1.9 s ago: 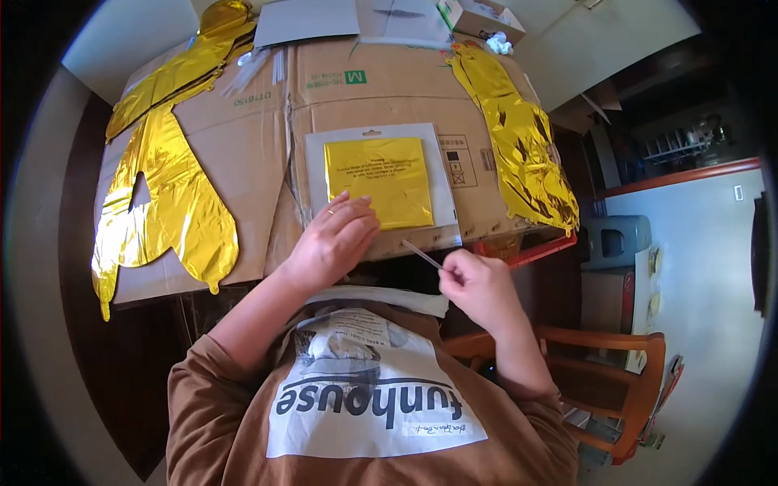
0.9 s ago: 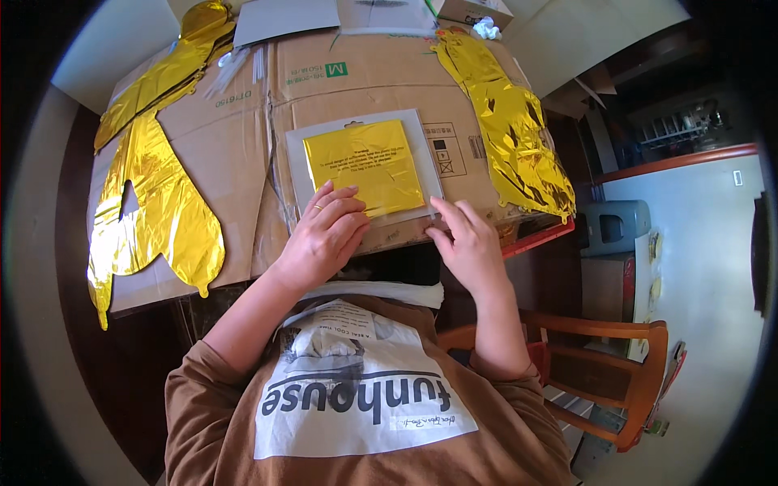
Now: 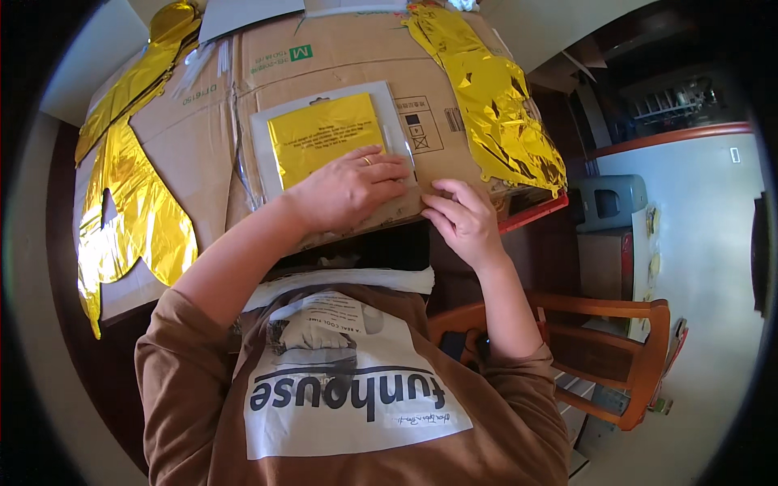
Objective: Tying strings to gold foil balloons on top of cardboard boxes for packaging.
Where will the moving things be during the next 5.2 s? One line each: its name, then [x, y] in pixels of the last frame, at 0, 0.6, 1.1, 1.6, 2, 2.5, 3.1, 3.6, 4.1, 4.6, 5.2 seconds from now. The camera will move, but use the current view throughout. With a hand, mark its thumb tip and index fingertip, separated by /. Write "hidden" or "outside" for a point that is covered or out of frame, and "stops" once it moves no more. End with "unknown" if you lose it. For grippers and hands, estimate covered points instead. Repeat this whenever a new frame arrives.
clear packet with folded gold balloon: [331, 148] [330, 158] [330, 156] [329, 157] [328, 162] [333, 165] [333, 165] [333, 165] [336, 180] [335, 179] [326, 177]
left hand: [381, 199]/[403, 187] [382, 209]/[405, 197] [379, 210]/[406, 198] [386, 231]/[404, 206] [375, 240]/[388, 231] [199, 329]/[199, 329] [173, 311]/[165, 314] [210, 334]/[198, 312] [293, 261]/[293, 242] [283, 250]/[272, 253] [347, 284]/[349, 213]
right hand: [431, 213]/[432, 200] [428, 214]/[432, 208] [428, 224]/[435, 212] [409, 234]/[413, 224] [406, 243]/[407, 232] [409, 248]/[406, 234] [411, 249]/[408, 228] [429, 246]/[424, 205] [407, 228]/[403, 214] [407, 216]/[427, 212] [381, 171]/[410, 126]

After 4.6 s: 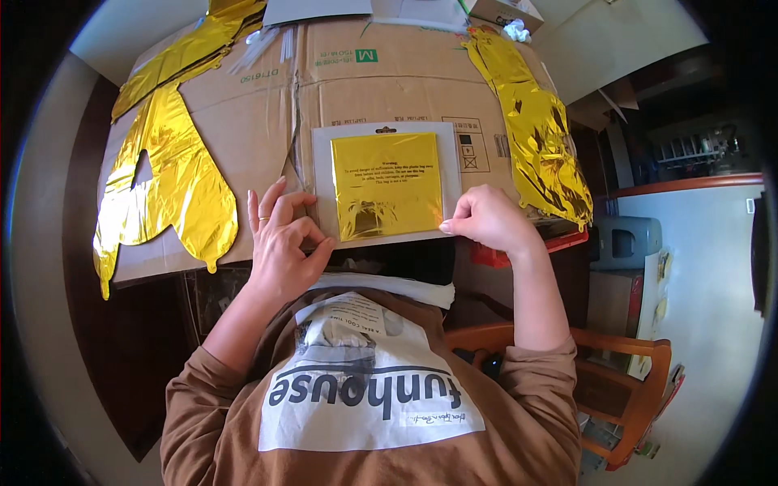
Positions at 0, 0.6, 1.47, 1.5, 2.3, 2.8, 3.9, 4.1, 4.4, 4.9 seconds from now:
clear packet with folded gold balloon: [387, 183] [386, 180] [439, 298] [438, 298] [520, 236] [508, 237] hidden hidden hidden hidden
left hand: [326, 243]/[314, 244] [388, 285]/[405, 218] [380, 323]/[413, 312] [381, 322]/[415, 312] [339, 305]/[358, 292] [377, 294]/[393, 286] [506, 211]/[504, 195] [504, 202]/[504, 186] stops
right hand: [448, 229]/[467, 228] [439, 183]/[472, 146] [475, 273]/[475, 237] [475, 283]/[465, 250] [576, 253]/[573, 246] [526, 229]/[538, 223] [492, 214]/[498, 223] [476, 207]/[488, 209] [463, 196]/[474, 197] [487, 197]/[506, 203]

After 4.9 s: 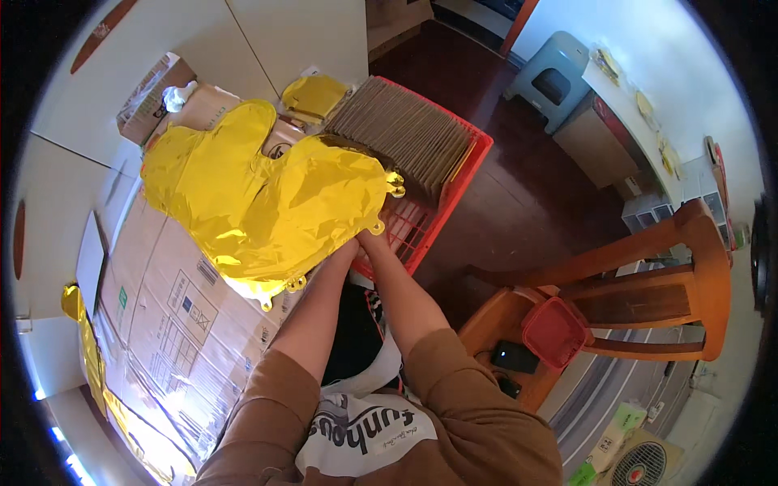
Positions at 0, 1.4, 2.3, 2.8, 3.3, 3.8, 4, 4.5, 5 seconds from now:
left hand: [354, 220]/[341, 200] outside unknown
right hand: [350, 217]/[378, 197] [360, 216]/[374, 188] [366, 221]/[373, 206] [279, 441]/[266, 437] [162, 436]/[160, 432] [191, 459]/[192, 452] [271, 441]/[273, 435] [288, 432]/[288, 425] [282, 439]/[281, 433]

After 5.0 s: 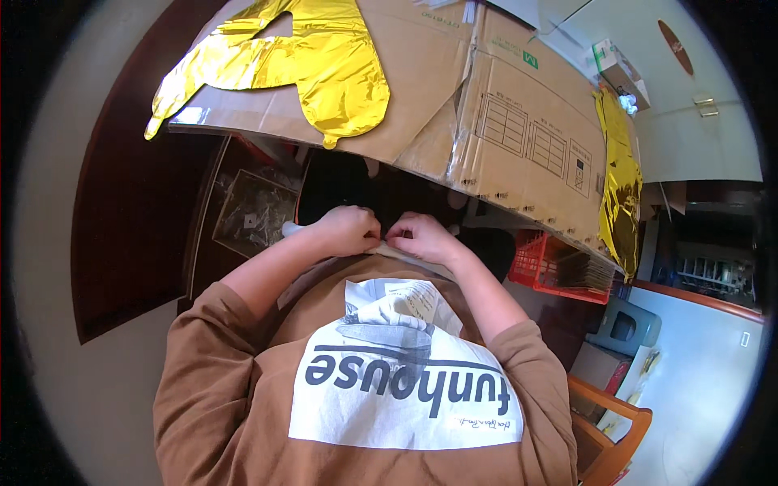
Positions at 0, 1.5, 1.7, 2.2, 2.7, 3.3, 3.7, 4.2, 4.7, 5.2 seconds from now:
white ribbon string: [383, 242] [529, 207] [571, 221] [550, 175] [579, 135] [535, 108] [541, 78] [545, 49] [534, 96] [493, 11]
left hand: [375, 244]/[371, 239] [557, 56]/[558, 46] [534, 303]/[532, 312] [498, 173]/[501, 178] [520, 140]/[533, 147] [539, 71]/[543, 74] [528, 164]/[523, 166] [506, 28]/[507, 29] [547, 85]/[567, 98] [476, 1]/[506, 13]
right hand: [392, 243]/[390, 238] [503, 277]/[504, 270] [579, 179]/[580, 178] [582, 154]/[584, 153] [600, 122]/[594, 128] [559, 131]/[565, 134] [577, 109]/[567, 110] [591, 124]/[582, 129] [535, 100]/[537, 105] [505, 143]/[504, 146]

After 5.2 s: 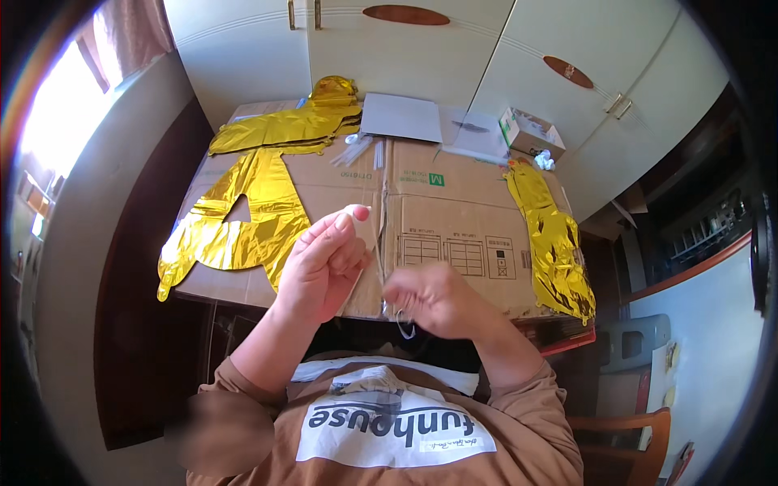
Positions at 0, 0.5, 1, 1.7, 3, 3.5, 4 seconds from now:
white ribbon string: [356, 214] [412, 307] [404, 280] [377, 235] [379, 267] [382, 280] [380, 301]
left hand: [340, 218]/[364, 212] [403, 318]/[414, 318] [391, 288]/[397, 282] [370, 255]/[388, 245] [368, 268]/[379, 277] [377, 270]/[386, 283] [375, 297]/[382, 302]
right hand: [385, 305]/[390, 302] [411, 234]/[413, 234] [404, 271]/[413, 274] [391, 294]/[395, 293] [425, 268]/[421, 256] [394, 297]/[397, 275] [393, 314]/[395, 296]

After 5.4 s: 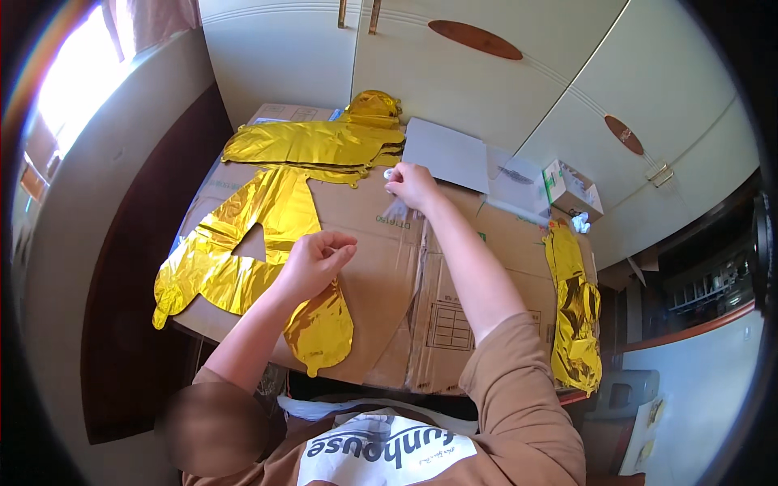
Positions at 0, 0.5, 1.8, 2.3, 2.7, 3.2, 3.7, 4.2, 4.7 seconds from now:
white ribbon string: hidden hidden hidden [378, 404] [379, 404] [405, 425] [399, 481] [369, 446] [409, 426]
left hand: [353, 249]/[352, 244] [358, 259]/[358, 255] [355, 416]/[352, 410] [368, 405]/[368, 400] [372, 405]/[370, 400] [396, 444]/[393, 439] outside [311, 466]/[328, 476] [390, 398]/[390, 399]
right hand: [387, 184]/[394, 181] [394, 171]/[401, 173] [381, 407]/[381, 402] [389, 406]/[389, 402] [386, 410]/[385, 405] [412, 425]/[397, 410] [423, 443]/[420, 443] [397, 456]/[400, 449] [417, 468]/[419, 462]

